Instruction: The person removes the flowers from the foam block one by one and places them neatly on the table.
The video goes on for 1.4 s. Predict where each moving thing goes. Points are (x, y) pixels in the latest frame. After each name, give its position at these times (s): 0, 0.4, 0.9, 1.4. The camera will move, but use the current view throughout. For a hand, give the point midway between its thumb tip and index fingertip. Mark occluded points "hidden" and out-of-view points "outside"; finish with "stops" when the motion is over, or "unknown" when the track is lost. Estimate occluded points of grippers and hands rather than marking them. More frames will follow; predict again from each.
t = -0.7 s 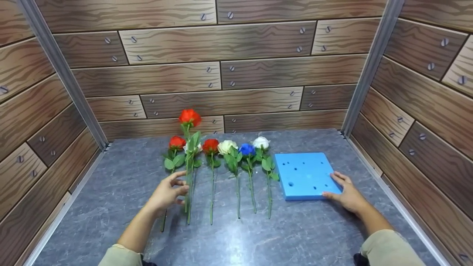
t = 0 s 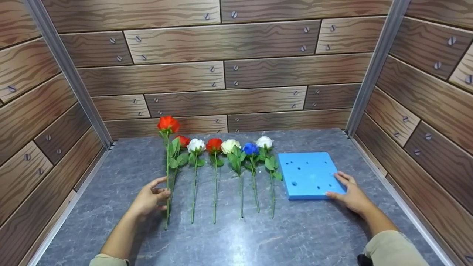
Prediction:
red rose with long green stem: (168, 168) (160, 173) (153, 177) (152, 180)
left hand: (178, 187) (170, 190) (162, 192) (157, 195)

